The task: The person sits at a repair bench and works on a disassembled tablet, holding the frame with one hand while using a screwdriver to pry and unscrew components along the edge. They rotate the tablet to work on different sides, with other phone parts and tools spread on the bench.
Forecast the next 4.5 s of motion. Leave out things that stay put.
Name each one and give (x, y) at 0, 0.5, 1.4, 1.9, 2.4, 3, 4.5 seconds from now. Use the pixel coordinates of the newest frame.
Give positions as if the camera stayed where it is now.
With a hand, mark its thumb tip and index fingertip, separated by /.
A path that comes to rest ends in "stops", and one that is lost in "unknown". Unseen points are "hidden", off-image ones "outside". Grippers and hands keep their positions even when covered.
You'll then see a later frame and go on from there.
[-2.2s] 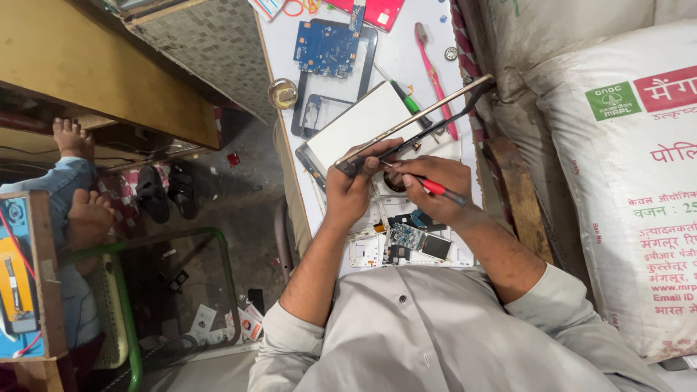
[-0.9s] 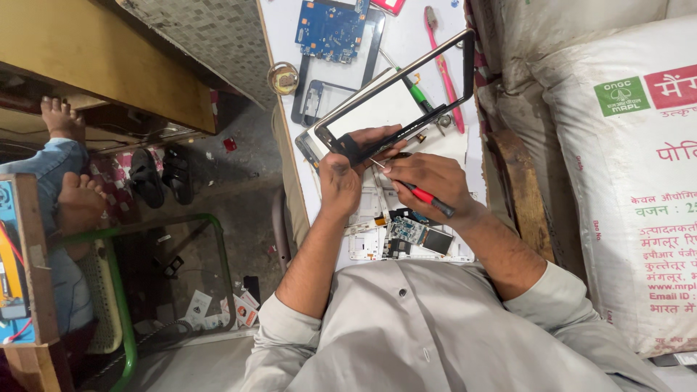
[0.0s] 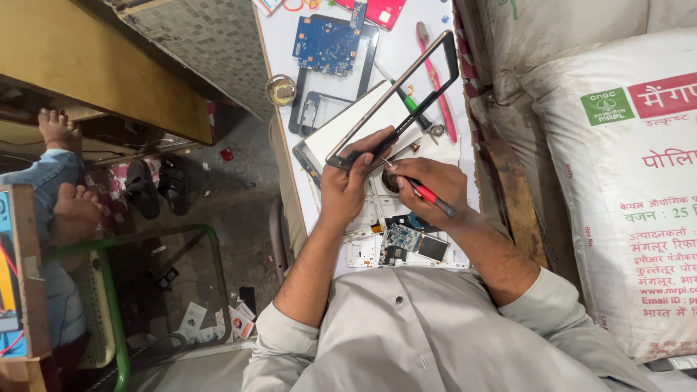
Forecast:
black and gold tablet frame: (395, 102) (415, 114) (413, 111) (411, 109) (419, 116) (414, 115) (413, 114)
red and black screwdriver: (425, 193) (426, 186) (430, 184) (431, 183) (431, 183) (431, 181) (434, 169)
right hand: (400, 176)/(397, 166) (403, 170)/(403, 161) (407, 166)/(404, 159) (410, 165)/(406, 158) (407, 164)/(404, 156) (406, 168)/(407, 155) (411, 165)/(412, 155)

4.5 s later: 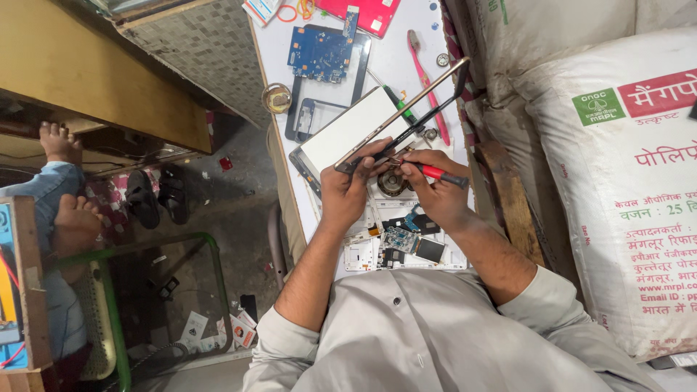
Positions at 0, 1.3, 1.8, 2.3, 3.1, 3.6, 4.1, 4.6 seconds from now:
right hand: (406, 168)/(407, 158) (405, 170)/(406, 161) (405, 171)/(405, 163) (406, 172)/(406, 164) (419, 159)/(417, 156) (410, 160)/(407, 160) (407, 164)/(404, 161) (407, 165)/(404, 160)

